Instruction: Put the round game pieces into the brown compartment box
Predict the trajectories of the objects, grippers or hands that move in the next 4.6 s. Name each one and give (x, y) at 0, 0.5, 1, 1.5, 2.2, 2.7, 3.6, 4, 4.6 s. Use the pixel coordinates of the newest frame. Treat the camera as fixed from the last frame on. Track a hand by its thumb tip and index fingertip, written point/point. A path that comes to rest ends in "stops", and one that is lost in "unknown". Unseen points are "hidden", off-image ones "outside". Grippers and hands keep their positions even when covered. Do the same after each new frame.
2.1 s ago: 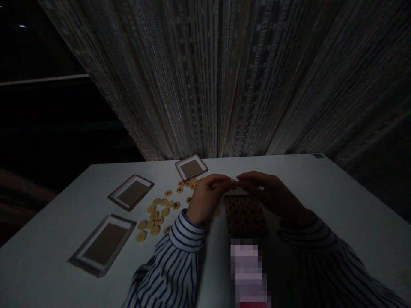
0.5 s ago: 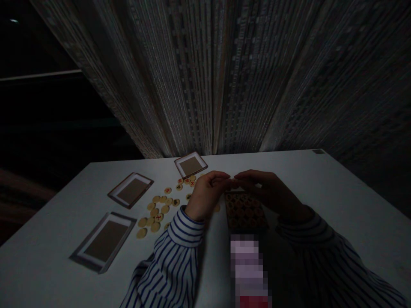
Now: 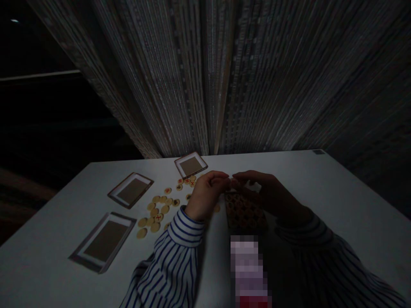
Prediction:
left hand: (232, 182)/(228, 178) (232, 182)/(229, 179) (224, 182)/(224, 180) (217, 186)/(219, 181) (213, 187)/(213, 181) stops
right hand: (236, 187)/(232, 180) (236, 189)/(229, 183) (236, 192)/(231, 186) (235, 196)/(232, 193) (234, 196)/(231, 194) (233, 200)/(232, 198) (229, 201)/(233, 203) stops

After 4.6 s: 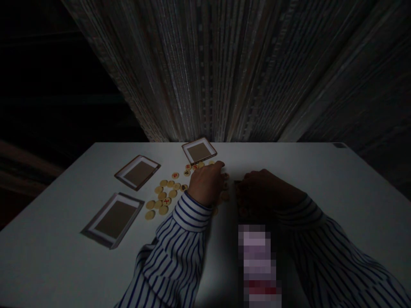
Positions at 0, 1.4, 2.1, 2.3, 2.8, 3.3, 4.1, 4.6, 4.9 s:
left hand: (222, 175)/(223, 167) (222, 175)/(222, 166) (222, 175)/(222, 167) (221, 175)/(222, 166) (211, 168)/(212, 162) (205, 165)/(206, 163) (219, 175)/(221, 170) stops
right hand: (243, 190)/(246, 193) (243, 191)/(243, 192) (242, 190)/(243, 193) (243, 190)/(244, 192) (251, 178)/(245, 174) (248, 164)/(242, 161) (241, 172)/(236, 170) stops

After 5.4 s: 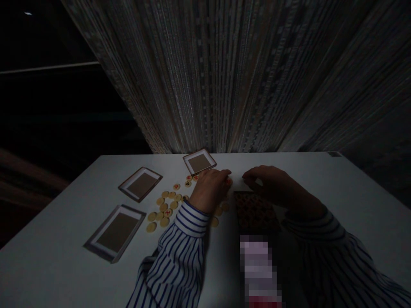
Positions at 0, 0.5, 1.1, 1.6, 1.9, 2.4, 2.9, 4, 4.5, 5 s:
round wooden game piece: (229, 181) (240, 183) stops
left hand: (229, 182)/(231, 174) (239, 186)/(241, 175) (239, 189)/(243, 175) (234, 179)/(237, 177) (239, 181)/(242, 182) (241, 183)/(240, 182) (240, 179)/(237, 177) (240, 180)/(239, 179) (243, 183)/(241, 182) (242, 180)/(240, 179)

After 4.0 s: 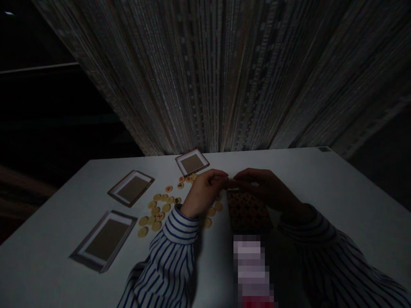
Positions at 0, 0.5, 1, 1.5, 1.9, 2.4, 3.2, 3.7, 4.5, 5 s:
round wooden game piece: (231, 181) (231, 184) (231, 181) (231, 180) (233, 181) (232, 181) (233, 184) (234, 190) hidden hidden
left hand: (229, 180)/(229, 178) (232, 183)/(231, 181) (230, 180)/(229, 178) (232, 179)/(231, 178) (234, 180)/(232, 179) (235, 180)/(233, 180) (224, 180)/(225, 176) (222, 181)/(223, 177) stops
right hand: (234, 184)/(233, 185) (236, 186)/(232, 187) (236, 184)/(230, 183) (233, 185)/(229, 179) (234, 186)/(230, 182) (234, 186)/(230, 184) (233, 187)/(232, 187) (235, 192)/(234, 191) (233, 195)/(236, 196) (234, 194)/(236, 196)

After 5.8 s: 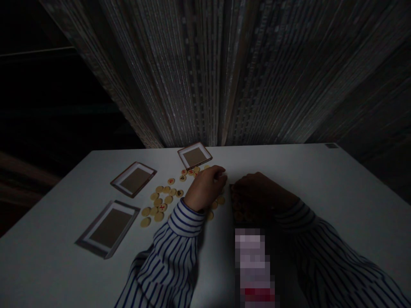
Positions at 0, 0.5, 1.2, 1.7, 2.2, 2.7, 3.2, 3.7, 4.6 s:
left hand: (225, 177)/(226, 174) (225, 177)/(226, 174) (225, 177)/(226, 175) (225, 177)/(226, 174) (222, 176)/(225, 173) (221, 171)/(224, 173) (213, 208)/(213, 208) (214, 221)/(218, 218) (216, 225)/(221, 222)
right hand: (236, 189)/(237, 191) (235, 189)/(236, 191) (236, 190)/(234, 191) (235, 189)/(234, 191) (239, 187)/(237, 185) (252, 185)/(244, 182) (269, 207)/(260, 199) (272, 202)/(266, 198) (271, 202)/(266, 197)

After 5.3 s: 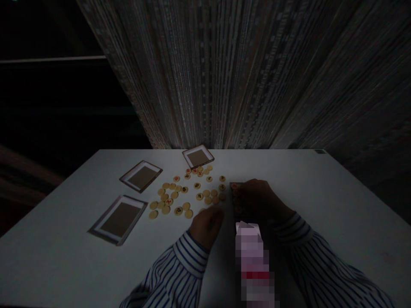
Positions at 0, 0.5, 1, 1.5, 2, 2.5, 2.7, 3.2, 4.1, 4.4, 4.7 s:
left hand: (219, 215)/(224, 214) (220, 215)/(224, 214) (220, 215)/(223, 216) (220, 215)/(223, 216) (221, 216)/(224, 215) (222, 218)/(225, 217) (223, 218)/(226, 217) (223, 219)/(226, 218) (221, 221)/(226, 219) (219, 219)/(223, 218) (202, 218)/(207, 215)
right hand: (240, 193)/(241, 195) (239, 194)/(238, 194) (238, 196)/(235, 194) (239, 196)/(234, 194) (247, 193)/(245, 191) (268, 193)/(264, 189) (266, 195)/(262, 190) (265, 196)/(260, 191) (270, 192)/(265, 190) (266, 193)/(263, 192) (264, 194)/(261, 193)

